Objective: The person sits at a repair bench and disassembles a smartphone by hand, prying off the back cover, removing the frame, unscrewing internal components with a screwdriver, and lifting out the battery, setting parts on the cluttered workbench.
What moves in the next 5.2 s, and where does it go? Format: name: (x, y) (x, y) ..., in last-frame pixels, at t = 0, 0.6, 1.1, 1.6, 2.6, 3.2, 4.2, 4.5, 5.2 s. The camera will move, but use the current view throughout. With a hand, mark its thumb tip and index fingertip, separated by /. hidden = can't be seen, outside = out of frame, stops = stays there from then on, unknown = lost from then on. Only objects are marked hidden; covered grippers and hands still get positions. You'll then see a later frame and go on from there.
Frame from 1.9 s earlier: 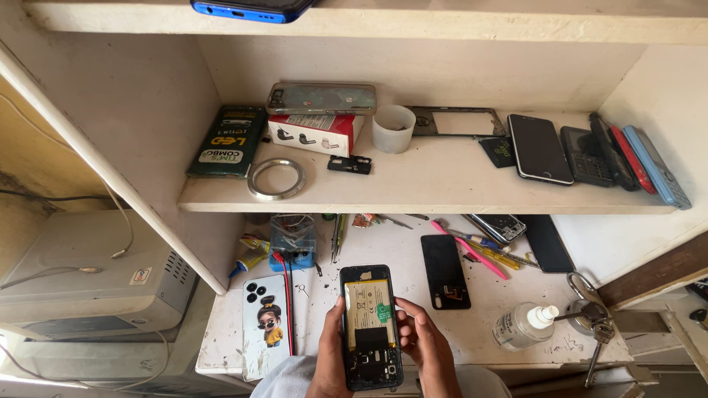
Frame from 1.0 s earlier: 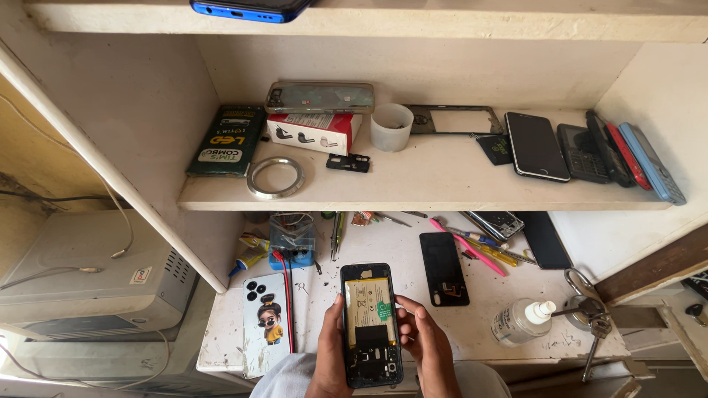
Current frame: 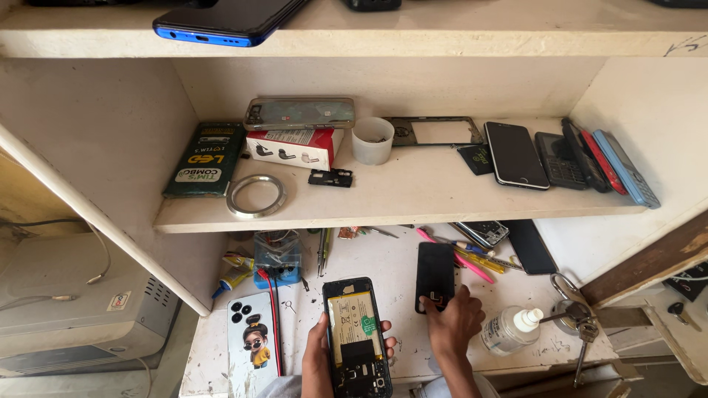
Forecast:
black smartphone with exposed battery: (356, 338) (353, 332) (351, 321) (361, 327) (360, 307) (357, 305) (364, 352) (374, 344) (373, 314)
black phone back cover: (435, 276) (412, 264) (396, 234) stops
silver precision screwdriver: (321, 251) (321, 251) (321, 251) (321, 251) (321, 251) (321, 240) (439, 341) (440, 363) (435, 349)
left hand: (322, 314)/(368, 300) (318, 308)/(364, 298) (322, 307)/(361, 290) (335, 307)/(374, 300) (366, 298)/(377, 284) (370, 302)/(378, 278) (363, 328)/(372, 323) (371, 326)/(361, 314) (360, 312)/(356, 289)
right hand: (425, 300)/(460, 288) (425, 276)/(422, 283) (388, 257)/(389, 246) (420, 292)/(414, 286) (303, 225)/(317, 205) (301, 219)/(306, 198) (438, 333)/(445, 307) (441, 352)/(448, 324) (439, 337)/(452, 321)

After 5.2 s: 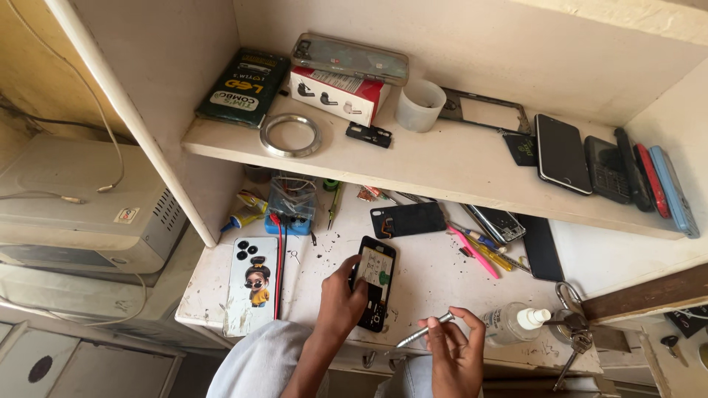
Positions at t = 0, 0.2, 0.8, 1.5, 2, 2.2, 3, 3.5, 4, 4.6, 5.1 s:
silver precision screwdriver: (424, 331) (416, 326) (392, 307) (388, 312) (382, 316) (380, 317) (370, 324) (371, 322) (372, 319) (378, 322) (379, 322)
left hand: (359, 280)/(359, 257) (356, 275)/(356, 265) (367, 317)/(335, 307) (363, 322)/(336, 310) stops
right hand: (433, 320)/(447, 308) (422, 321)/(441, 304) (389, 311)/(399, 289) (385, 316)/(392, 292) (360, 305)/(379, 306) (361, 306)/(374, 310) (371, 324)/(368, 316) (377, 330)/(376, 320) (377, 317)/(388, 309) (382, 330)/(380, 321) (377, 326)/(375, 320)

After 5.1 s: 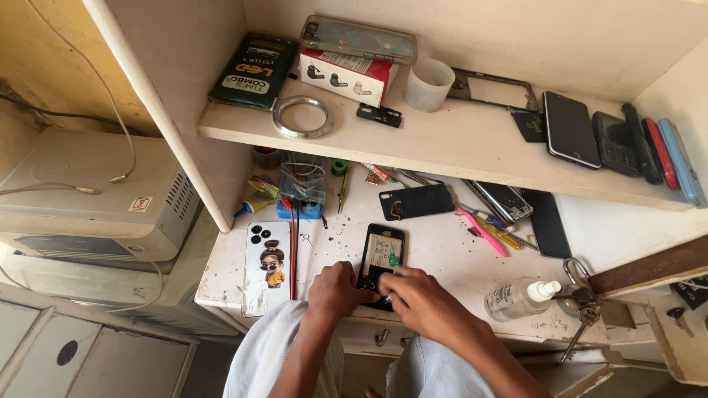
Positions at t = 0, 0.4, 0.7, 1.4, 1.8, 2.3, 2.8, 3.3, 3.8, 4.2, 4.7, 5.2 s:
silver precision screwdriver: (392, 293) (393, 293) (394, 291) (409, 296) (406, 291) (404, 292) (403, 298) (406, 294) (409, 298) (414, 297) (405, 292) (404, 296)
left hand: (376, 298)/(350, 290) (374, 293)/(350, 291) (367, 283)/(352, 293) (358, 281)/(353, 293) stops
right hand: (390, 296)/(389, 291) (389, 294)/(389, 282) (388, 294)/(389, 280) (398, 293)/(411, 278) (395, 288)/(405, 280) (392, 294)/(396, 273) (396, 297)/(403, 286) (397, 293)/(411, 290) (403, 298)/(407, 289) (408, 301)/(408, 284) (402, 296)/(407, 291) (398, 298)/(403, 291)

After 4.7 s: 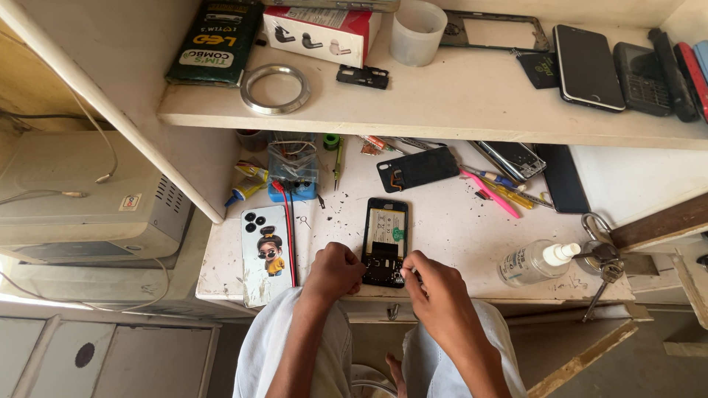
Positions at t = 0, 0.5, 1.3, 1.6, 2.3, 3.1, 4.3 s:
right hand: (404, 277)/(410, 270) (400, 279)/(404, 271) (371, 270)/(374, 265) (370, 268)/(369, 270) (362, 267)/(357, 263) (360, 264)/(360, 263) (359, 248)/(354, 248)

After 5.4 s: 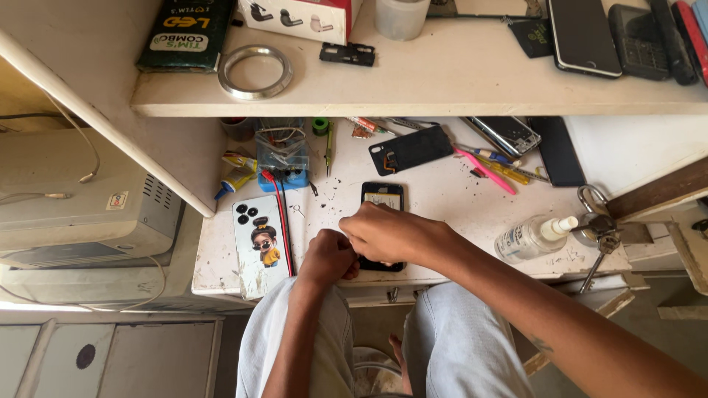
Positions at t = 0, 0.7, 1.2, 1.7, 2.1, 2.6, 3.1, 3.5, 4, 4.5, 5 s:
silver precision screwdriver: hidden hidden (372, 245) (374, 250) hidden hidden hidden hidden (400, 245) (436, 243) (434, 249)
right hand: (355, 240)/(359, 238) (374, 255)/(380, 252) (374, 255)/(377, 240) (372, 252)/(365, 233) (371, 251)/(370, 238) (372, 254)/(359, 233) (370, 255)/(369, 242) (370, 261)/(358, 238) (410, 250)/(398, 245) (449, 251)/(437, 247) (439, 256)/(437, 247)

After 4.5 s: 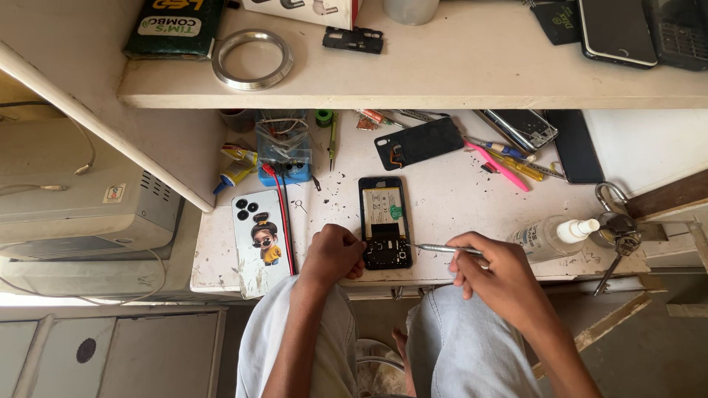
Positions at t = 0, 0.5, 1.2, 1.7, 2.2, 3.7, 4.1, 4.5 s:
black smartphone with exposed battery: (385, 222) (385, 222) (385, 222) (385, 222) (385, 222) (384, 219) (386, 202) (370, 200)
silver precision screwdriver: (445, 249) (442, 255) (421, 255) hidden hidden (447, 202) stops
left hand: (363, 243)/(359, 258) (363, 246)/(361, 256) (363, 246)/(361, 254) (360, 246)/(358, 257) (357, 246)/(355, 256) (363, 230)/(359, 254) (362, 222)/(364, 241) (358, 210)/(362, 231)
right hand: (459, 259)/(446, 253) (447, 264)/(445, 253) (429, 268)/(431, 254) (401, 244)/(396, 243) (407, 247)/(405, 239) (407, 238)/(408, 244) (403, 220)/(406, 223) (379, 223)/(385, 218)

